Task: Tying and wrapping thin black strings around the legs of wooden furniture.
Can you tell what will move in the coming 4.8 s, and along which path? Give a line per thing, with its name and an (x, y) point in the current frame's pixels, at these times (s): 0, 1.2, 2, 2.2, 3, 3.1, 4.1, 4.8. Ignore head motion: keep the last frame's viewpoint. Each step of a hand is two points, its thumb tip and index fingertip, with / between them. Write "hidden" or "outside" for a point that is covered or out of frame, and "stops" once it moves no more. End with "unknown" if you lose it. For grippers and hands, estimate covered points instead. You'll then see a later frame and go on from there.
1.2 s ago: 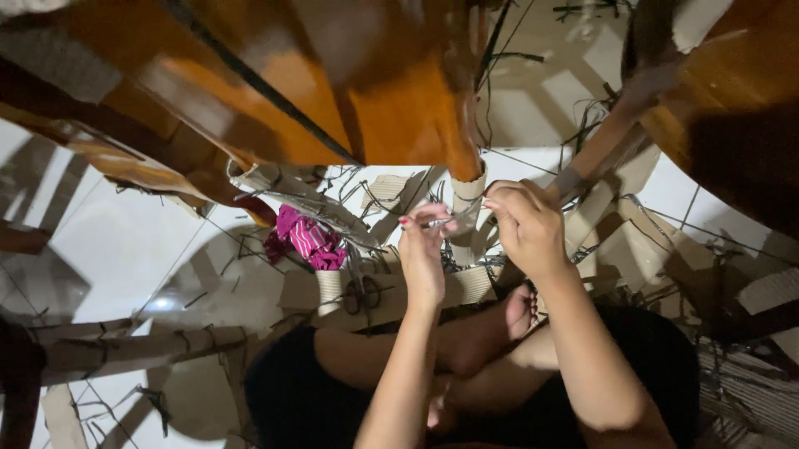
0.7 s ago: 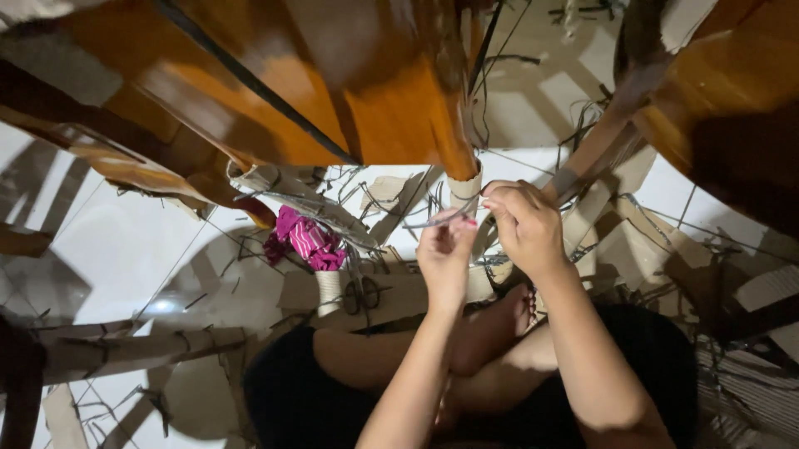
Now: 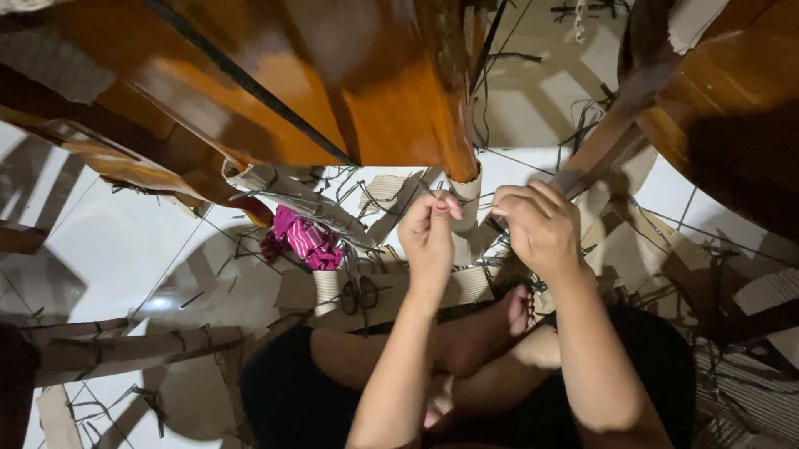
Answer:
thin black plastic string: (472, 207) (464, 207) (461, 210) (462, 215) (458, 211) (458, 212) (484, 309) (398, 316)
left hand: (442, 196)/(453, 212) (459, 205)/(458, 210) (468, 219)/(455, 201) (466, 222)/(439, 193) (457, 215)/(412, 178) (455, 214)/(413, 179) (474, 320)/(470, 296) (382, 325)/(381, 334)
right hand: (497, 199)/(495, 210) (474, 206)/(469, 208) (481, 205)/(467, 210) (477, 201)/(468, 209) (468, 208)/(463, 214) (467, 208)/(464, 213) (497, 279)/(470, 261) (380, 319)/(406, 319)

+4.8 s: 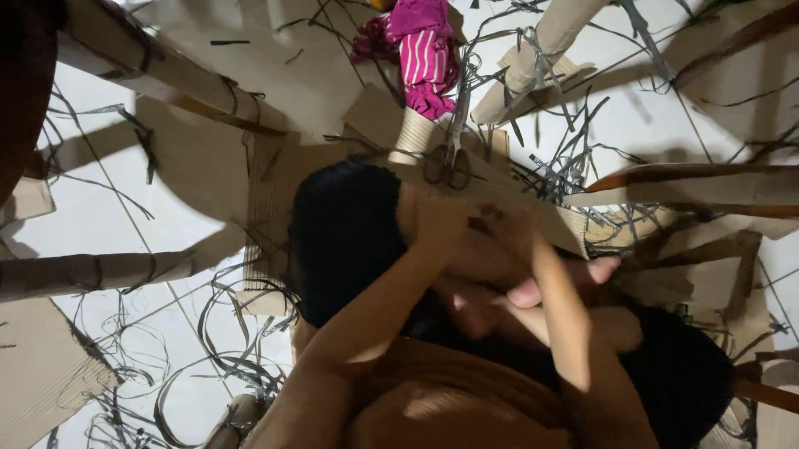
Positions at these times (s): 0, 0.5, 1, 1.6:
thin black plastic string: (484, 217) (501, 195) (624, 211) outside
left hand: (456, 213)/(455, 223) (446, 152)/(456, 172) (499, 228)/(501, 214) (560, 243)/(586, 231)
right hand: (470, 210)/(488, 224) (536, 224)/(529, 208) (656, 235)/(644, 237) outside

